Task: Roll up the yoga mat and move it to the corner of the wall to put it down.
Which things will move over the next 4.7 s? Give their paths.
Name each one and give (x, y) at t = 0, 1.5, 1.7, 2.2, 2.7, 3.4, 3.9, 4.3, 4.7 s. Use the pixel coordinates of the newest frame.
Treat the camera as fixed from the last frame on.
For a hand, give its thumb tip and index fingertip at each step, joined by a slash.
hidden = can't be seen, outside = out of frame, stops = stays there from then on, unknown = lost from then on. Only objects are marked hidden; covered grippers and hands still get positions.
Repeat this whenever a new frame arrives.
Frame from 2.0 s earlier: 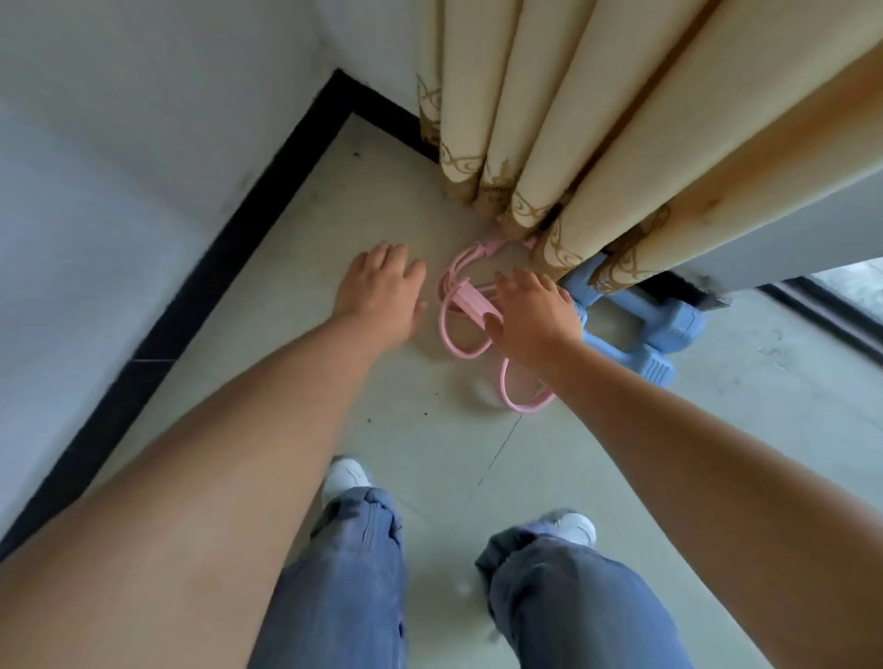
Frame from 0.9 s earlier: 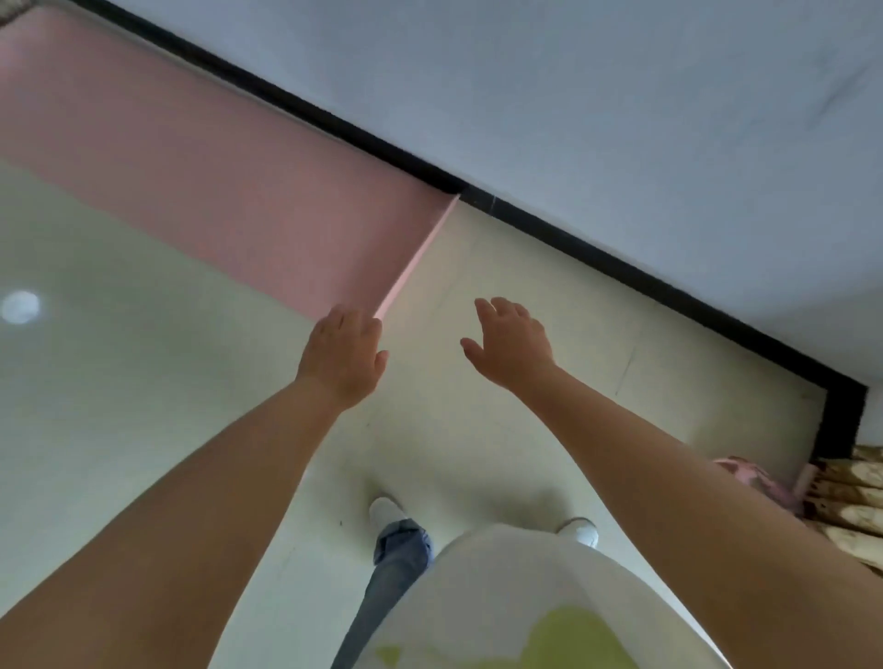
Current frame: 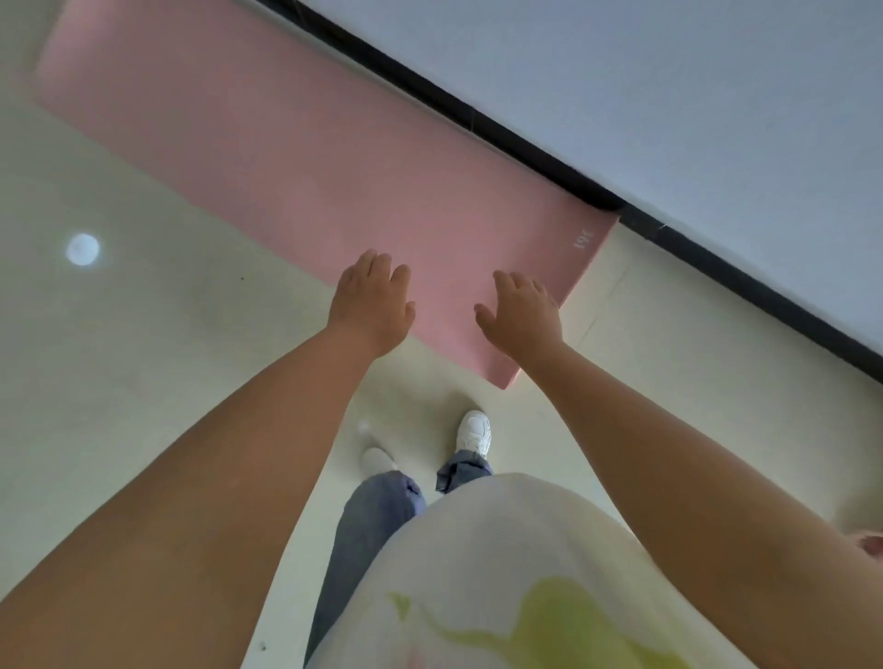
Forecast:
pink yoga mat: (297, 168) (452, 251) (449, 246) (457, 249) (450, 249) (438, 243) (441, 249) (439, 243) (443, 240)
left hand: (408, 296)/(395, 265) (489, 299)/(488, 290) (491, 284)/(492, 277) (489, 311)/(496, 304) (490, 302)/(491, 287) (464, 289)/(483, 281) (463, 286)/(477, 279) (454, 271)/(462, 263) (432, 259)/(448, 257)
right hand: (479, 303)/(499, 275) (508, 336)/(512, 327) (484, 326)/(501, 317) (498, 334)/(514, 331) (487, 326)/(490, 311) (473, 314)/(489, 313) (469, 311)/(478, 300) (459, 307)/(461, 311) (443, 296)/(443, 294)

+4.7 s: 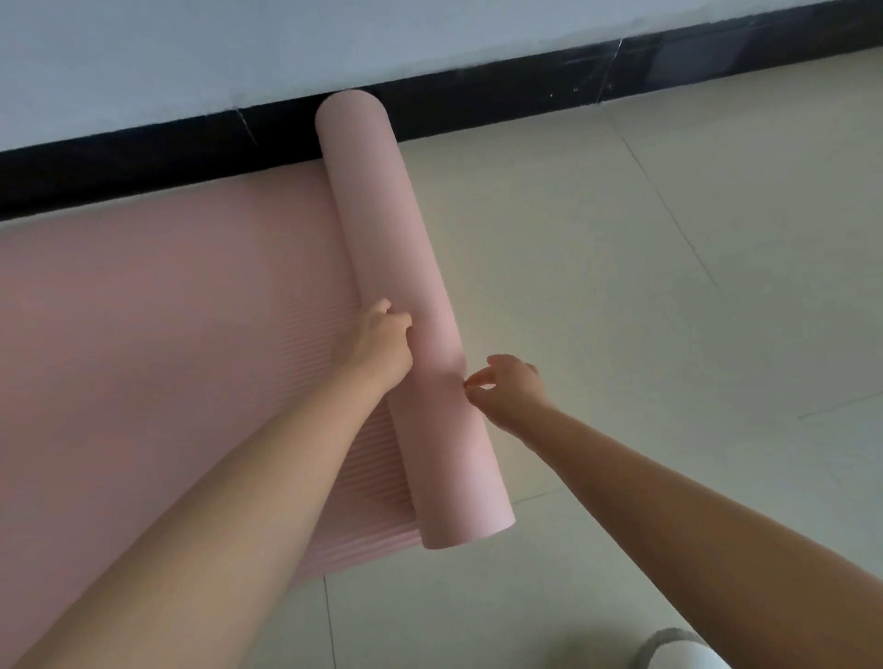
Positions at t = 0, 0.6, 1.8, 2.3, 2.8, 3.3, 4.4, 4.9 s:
pink yoga mat: (373, 290) (317, 318) (229, 333) (139, 349) (68, 377) (27, 407) outside outside
left hand: (383, 341)/(406, 317) (355, 378)/(310, 364) (268, 417)/(265, 338) (178, 419)/(195, 389) (84, 458)/(120, 413) (34, 501)/(71, 438) outside/(19, 475) outside
right hand: (469, 384)/(460, 384) (426, 378)/(416, 354) (328, 422)/(362, 418) (221, 500)/(234, 482) (153, 498)/(197, 453) (113, 509)/(99, 467) (59, 536)/(110, 512) (21, 534)/outside

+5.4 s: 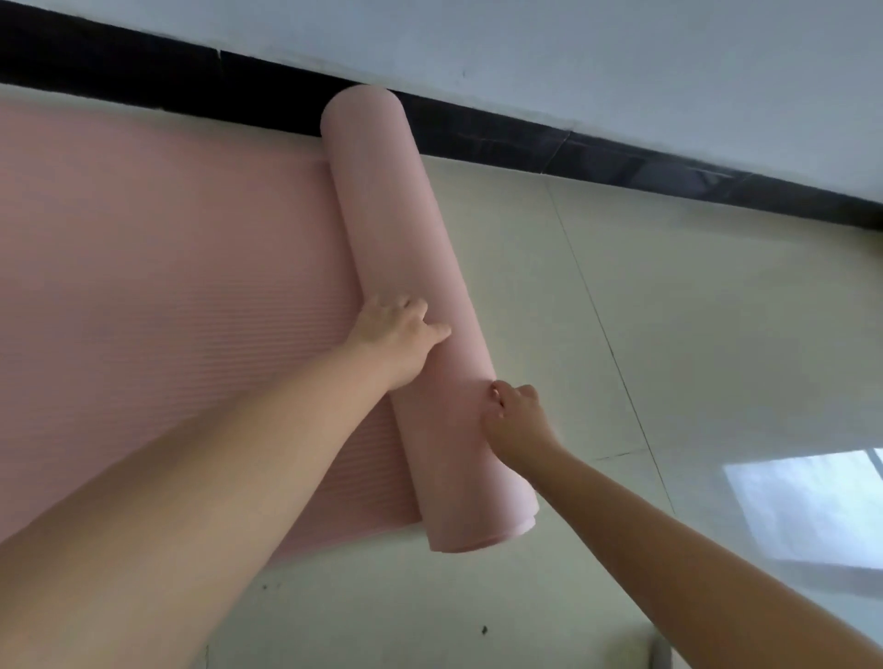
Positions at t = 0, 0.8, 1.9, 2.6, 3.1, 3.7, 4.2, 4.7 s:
pink yoga mat: (407, 283) (343, 282) (251, 322) outside outside outside outside outside
left hand: (409, 327)/(445, 316) (380, 353)/(359, 329) (288, 398)/(294, 346) (50, 395)/(76, 363) outside outside outside outside
right hand: (494, 407)/(490, 387) (392, 441)/(401, 422) (319, 486)/(318, 457) (131, 516)/(152, 491) outside outside outside outside

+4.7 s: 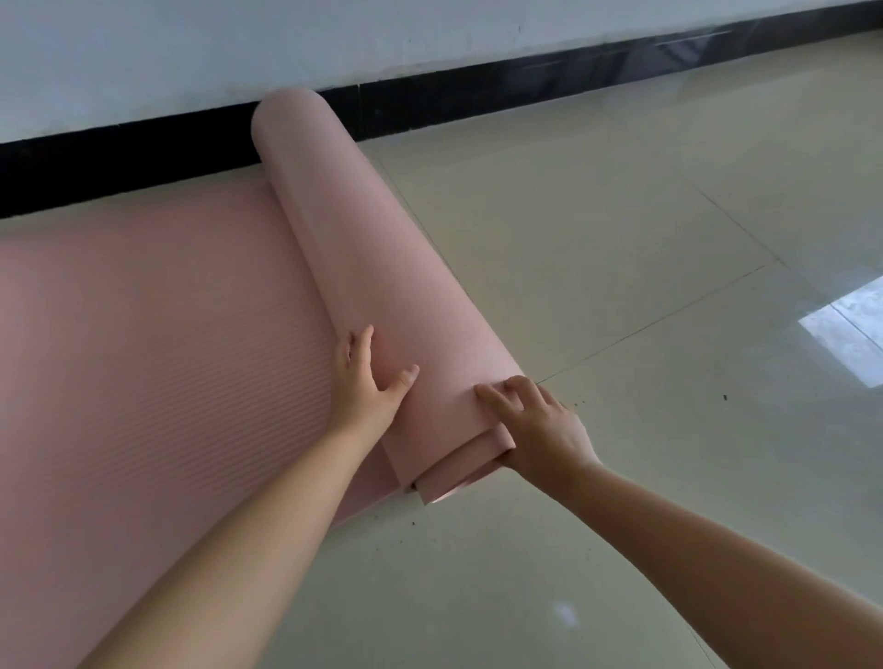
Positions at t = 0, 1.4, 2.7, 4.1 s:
pink yoga mat: (379, 290) (310, 314) outside (116, 387)
left hand: (412, 367)/(369, 324) (301, 405)/(279, 379) outside (2, 298)/(17, 311)
right hand: (496, 491)/(483, 398) (410, 386)/(383, 382) outside (72, 258)/(127, 270)

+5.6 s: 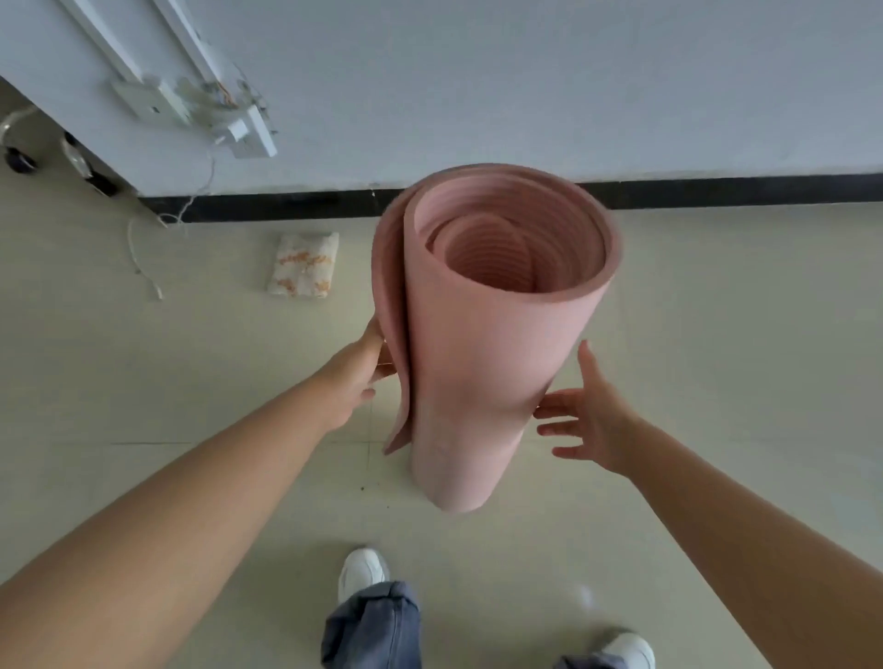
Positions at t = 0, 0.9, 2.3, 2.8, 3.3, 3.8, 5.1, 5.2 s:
pink yoga mat: (483, 338) (490, 609) hidden hidden hidden hidden outside outside
left hand: (389, 312)/(419, 341) (458, 543)/(401, 454) unknown
right hand: (575, 342)/(526, 406) (549, 571)/(636, 555) unknown

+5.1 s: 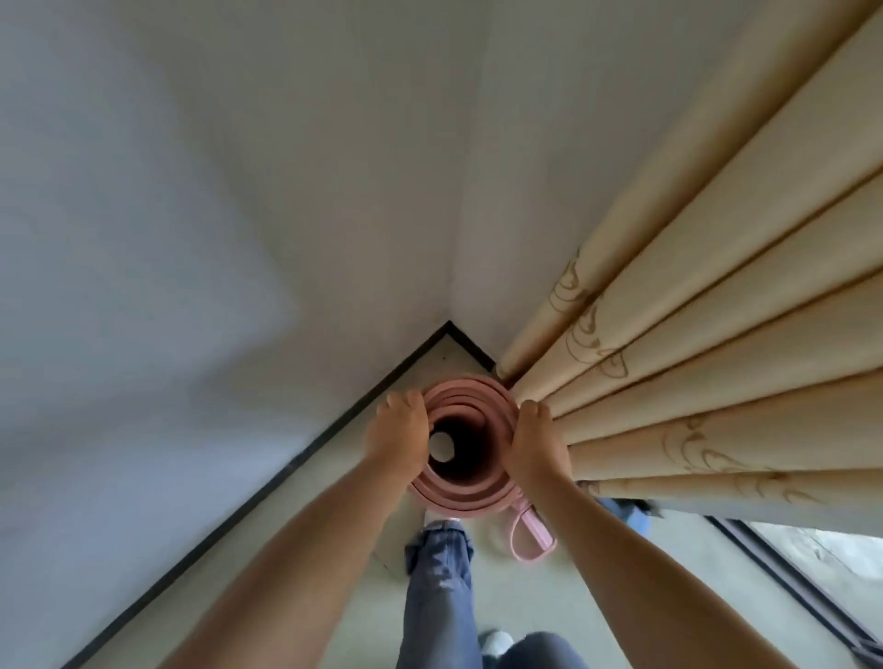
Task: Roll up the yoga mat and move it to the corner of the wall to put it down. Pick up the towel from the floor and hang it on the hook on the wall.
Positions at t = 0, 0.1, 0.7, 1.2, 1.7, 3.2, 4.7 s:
pink yoga mat: (464, 446) (461, 408) (472, 353) (470, 408) outside hidden hidden
left hand: (421, 421)/(412, 395) (427, 387)/(415, 373) (452, 340)/(425, 317) (405, 462)/(385, 444) unknown
right hand: (507, 425)/(519, 407) (502, 397)/(510, 387) (495, 352)/(521, 330) (489, 408)/(483, 383) outside unknown

